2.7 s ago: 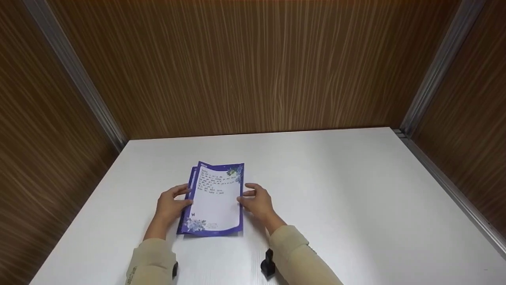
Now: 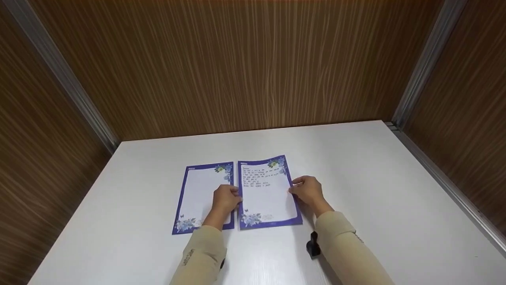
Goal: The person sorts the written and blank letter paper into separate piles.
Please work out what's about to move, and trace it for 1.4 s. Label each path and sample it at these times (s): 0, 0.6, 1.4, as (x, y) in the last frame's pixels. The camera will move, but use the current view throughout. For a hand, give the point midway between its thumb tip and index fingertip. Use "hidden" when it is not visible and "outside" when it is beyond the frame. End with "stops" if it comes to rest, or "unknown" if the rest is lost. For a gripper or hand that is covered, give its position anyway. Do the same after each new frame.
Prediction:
left hand: (245, 193) (243, 191) (234, 177)
right hand: (296, 185) (298, 185) (289, 169)

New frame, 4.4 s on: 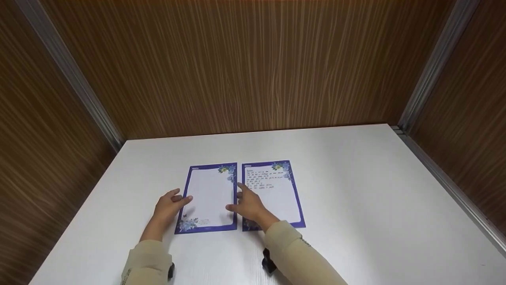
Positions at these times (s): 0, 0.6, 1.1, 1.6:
blank letter paper with purple floral border: (210, 196) (210, 197) (214, 200) (225, 193)
left hand: (189, 192) (188, 191) (192, 193) (201, 192)
right hand: (237, 192) (237, 191) (243, 188) (255, 186)

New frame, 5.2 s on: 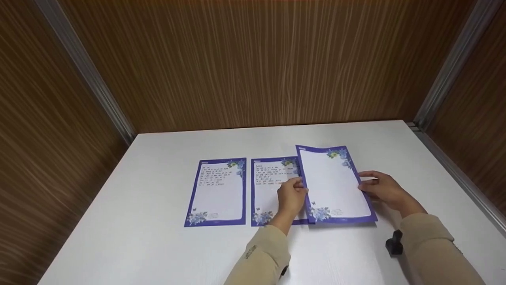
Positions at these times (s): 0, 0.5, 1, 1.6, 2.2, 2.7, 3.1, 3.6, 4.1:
left hand: (309, 182) (314, 186) (316, 188) (318, 189) (318, 179) (301, 173) (274, 170) (255, 169) (235, 170)
right hand: (362, 179) (368, 181) (371, 183) (376, 182) (379, 165) (370, 159) (353, 156) (330, 156) (308, 159)

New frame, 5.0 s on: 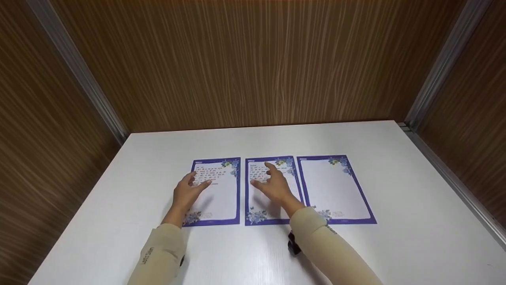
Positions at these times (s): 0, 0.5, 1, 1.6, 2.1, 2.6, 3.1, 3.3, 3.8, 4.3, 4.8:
written letter paper with purple floral border: (213, 190) (213, 190) (213, 190) (213, 190) (213, 190) (215, 195) (223, 187) (227, 185) (244, 183) (258, 182) (268, 185)
left hand: (206, 175) (197, 178) (197, 182) (194, 182) (192, 182) (194, 184) (202, 182) (206, 181) (223, 179) (237, 178) (246, 180)
right hand: (263, 169) (248, 178) (243, 185) (240, 185) (242, 184) (246, 183) (253, 183) (258, 182) (273, 179) (288, 177) (298, 178)

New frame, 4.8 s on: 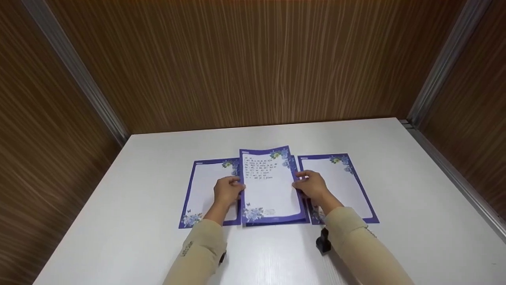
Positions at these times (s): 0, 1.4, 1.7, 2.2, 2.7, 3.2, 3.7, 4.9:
left hand: (246, 180) (246, 183) (240, 177) (216, 174) (196, 178) (190, 182) (191, 185) (194, 185)
right hand: (299, 178) (303, 177) (298, 170) (285, 167) (268, 171) (251, 179) (244, 185) (248, 184)

